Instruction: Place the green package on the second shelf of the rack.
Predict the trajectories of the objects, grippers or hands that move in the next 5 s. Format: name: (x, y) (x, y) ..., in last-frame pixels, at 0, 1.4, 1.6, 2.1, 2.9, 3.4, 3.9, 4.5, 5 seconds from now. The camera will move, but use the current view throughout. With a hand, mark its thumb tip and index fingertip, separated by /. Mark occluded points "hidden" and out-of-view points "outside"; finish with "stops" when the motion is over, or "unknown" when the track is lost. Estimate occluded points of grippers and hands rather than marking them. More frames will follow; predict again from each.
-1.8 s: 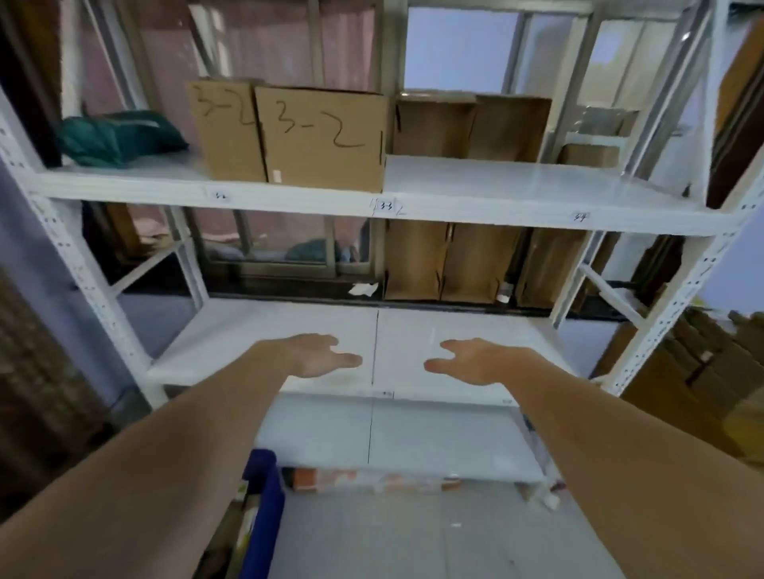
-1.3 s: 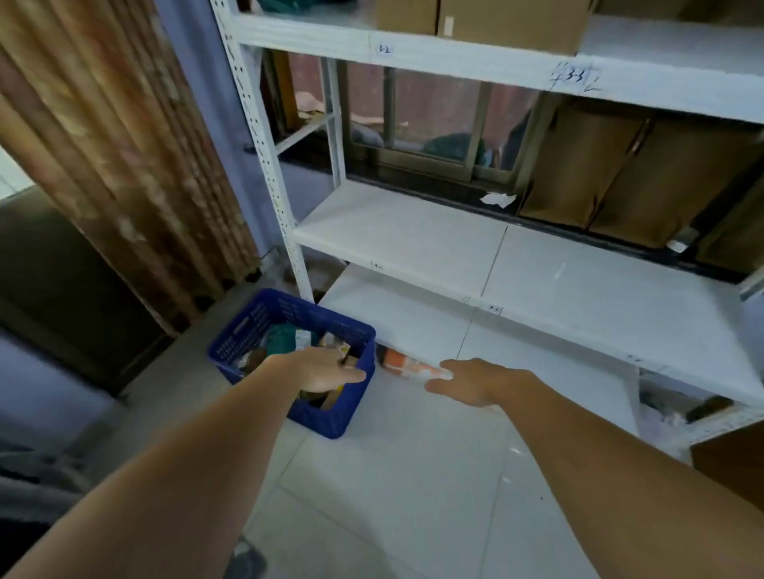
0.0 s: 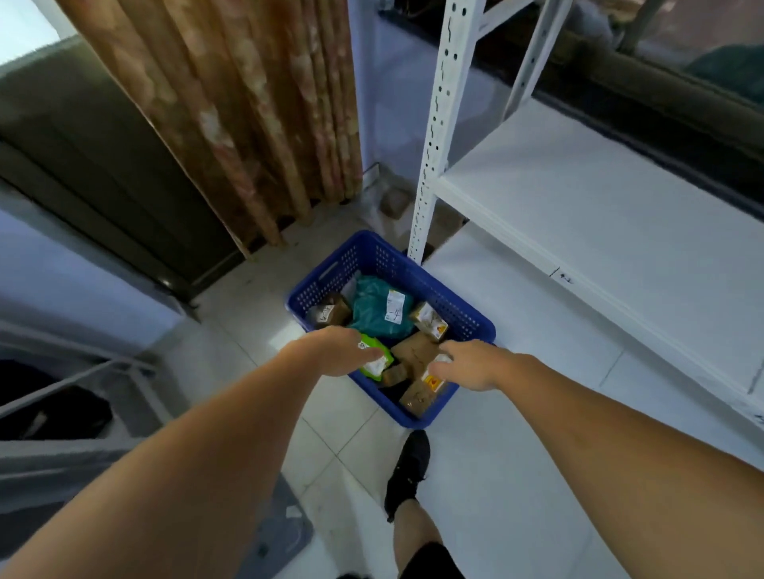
teal plastic package marked 3-4: (381, 307) (380, 302) (373, 288) (332, 143) outside outside hidden hidden hidden
left hand: (382, 350)/(356, 351) (385, 303)/(363, 287) (372, 281)/(352, 271) (317, 136)/(280, 140) outside unknown
right hand: (425, 363)/(440, 342) (398, 319)/(412, 315) (393, 301)/(406, 308) (356, 156)/(369, 158) outside unknown

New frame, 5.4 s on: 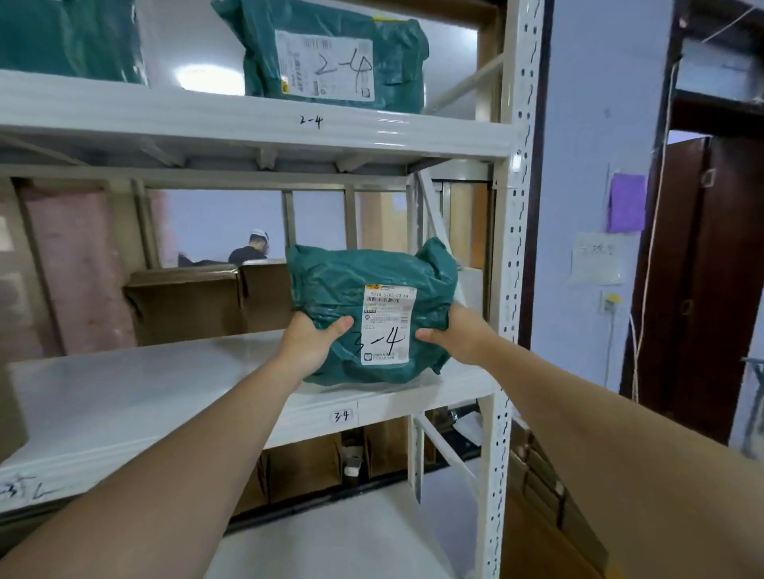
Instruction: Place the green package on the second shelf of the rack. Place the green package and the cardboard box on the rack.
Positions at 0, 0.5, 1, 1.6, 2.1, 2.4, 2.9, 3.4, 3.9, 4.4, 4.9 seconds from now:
teal plastic package marked 3-4: (371, 314) (342, 348) (346, 344) (320, 344) stops
left hand: (351, 316)/(332, 314) (320, 362)/(303, 356) (310, 365)/(286, 362) (230, 502)/(197, 482) unknown
right hand: (417, 332)/(427, 314) (375, 368)/(393, 359) (387, 365)/(405, 349) (396, 453)/(406, 421) outside unknown

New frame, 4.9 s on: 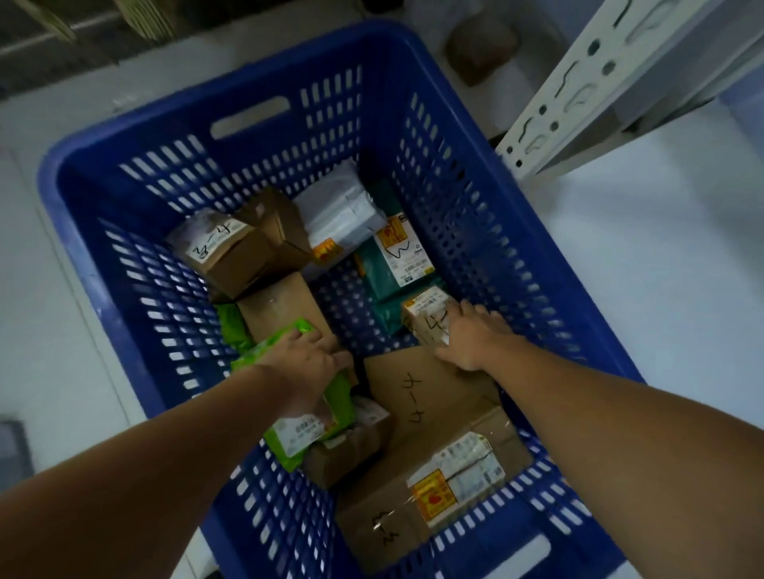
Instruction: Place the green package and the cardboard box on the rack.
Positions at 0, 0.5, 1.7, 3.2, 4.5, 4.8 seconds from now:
lime green pouch marked 3-3: (298, 404) (305, 388) hidden hidden hidden hidden
small taped box with white and yellow label: (432, 316) (433, 299) hidden hidden hidden hidden
left hand: (336, 418)/(352, 357) (331, 370)/(317, 326) unknown
right hand: (431, 346)/(451, 299) (430, 351)/(471, 263) unknown

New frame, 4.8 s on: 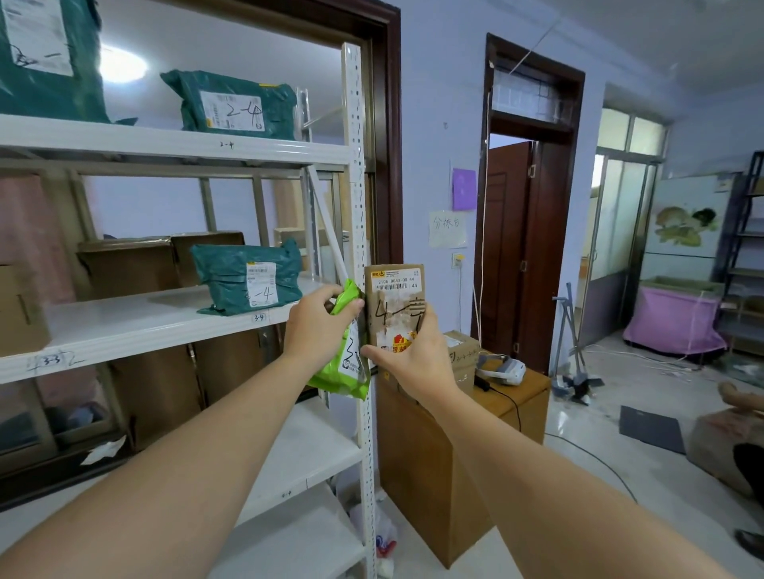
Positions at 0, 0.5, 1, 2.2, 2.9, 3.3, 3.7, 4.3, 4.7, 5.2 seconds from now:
lime green pouch marked 3-3: (345, 352) (307, 358) (252, 387) (226, 568) (227, 548) (235, 541) (231, 510) (175, 492) (104, 394) (99, 312)
small taped box with white and yellow label: (395, 307) (354, 317) (315, 351) (295, 454) (281, 457) (280, 459) (276, 442) (270, 434) hidden hidden
left hand: (360, 297)/(353, 296) (322, 313)/(314, 314) (260, 349)/(257, 353) (224, 535)/(222, 540) (214, 526)/(213, 534) (216, 522)/(217, 530) (204, 496)/(206, 505) (148, 477)/(152, 478) (68, 375)/(80, 379) (49, 300)/(52, 314)
right hand: (357, 346)/(414, 301) (319, 357)/(374, 314) (290, 385)/(330, 354) (301, 489)/(313, 453) (300, 468)/(290, 446) (302, 469)/(284, 442) (257, 457)/(256, 444) (192, 496)/(192, 484) (126, 395)/(128, 380) (123, 308)/(131, 302)

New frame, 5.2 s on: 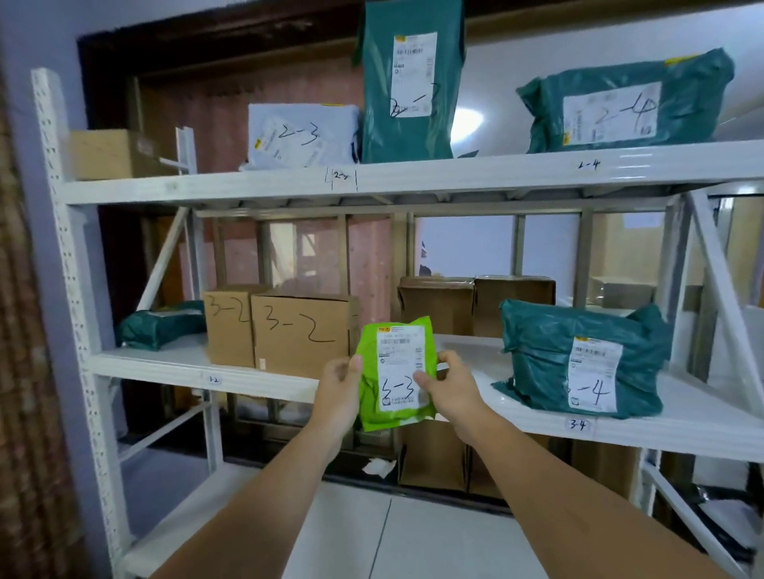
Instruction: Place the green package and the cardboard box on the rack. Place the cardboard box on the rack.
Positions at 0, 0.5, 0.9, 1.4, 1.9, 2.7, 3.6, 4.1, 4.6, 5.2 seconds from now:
left hand: (360, 352)/(360, 364) (304, 421)/(307, 431) (346, 411)/(345, 428) (372, 432)/(368, 440) outside outside outside outside outside outside
right hand: (418, 373)/(428, 368) (401, 359)/(407, 363) (406, 367)/(417, 372) (389, 447)/(394, 452) outside outside outside outside outside outside

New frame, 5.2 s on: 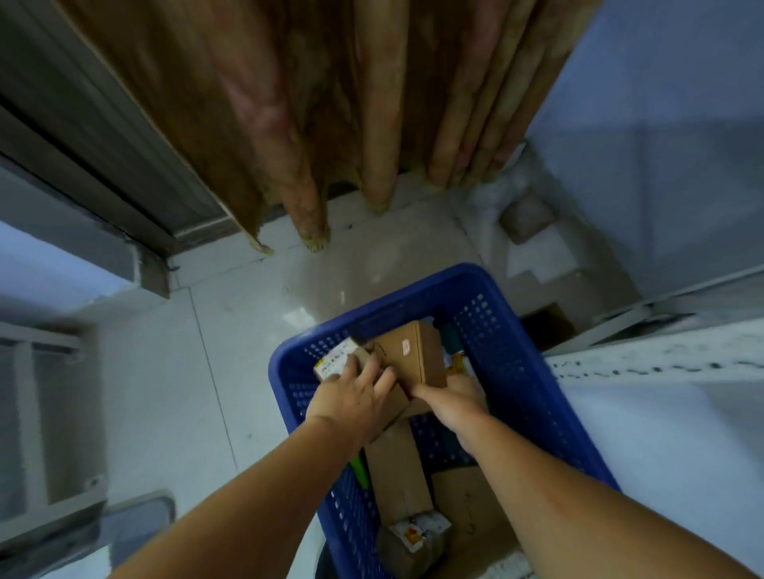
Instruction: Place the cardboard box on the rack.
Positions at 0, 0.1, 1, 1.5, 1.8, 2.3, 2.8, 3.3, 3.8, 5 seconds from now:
square cardboard box marked 4-3: (408, 358) (430, 352) hidden hidden hidden hidden hidden hidden hidden hidden
small narrow cardboard box with white label: (356, 380) (365, 364) hidden hidden hidden hidden hidden hidden hidden hidden
left hand: (358, 417)/(391, 360) (371, 407)/(406, 345) unknown
right hand: (405, 380)/(422, 384) (426, 379)/(450, 376) unknown

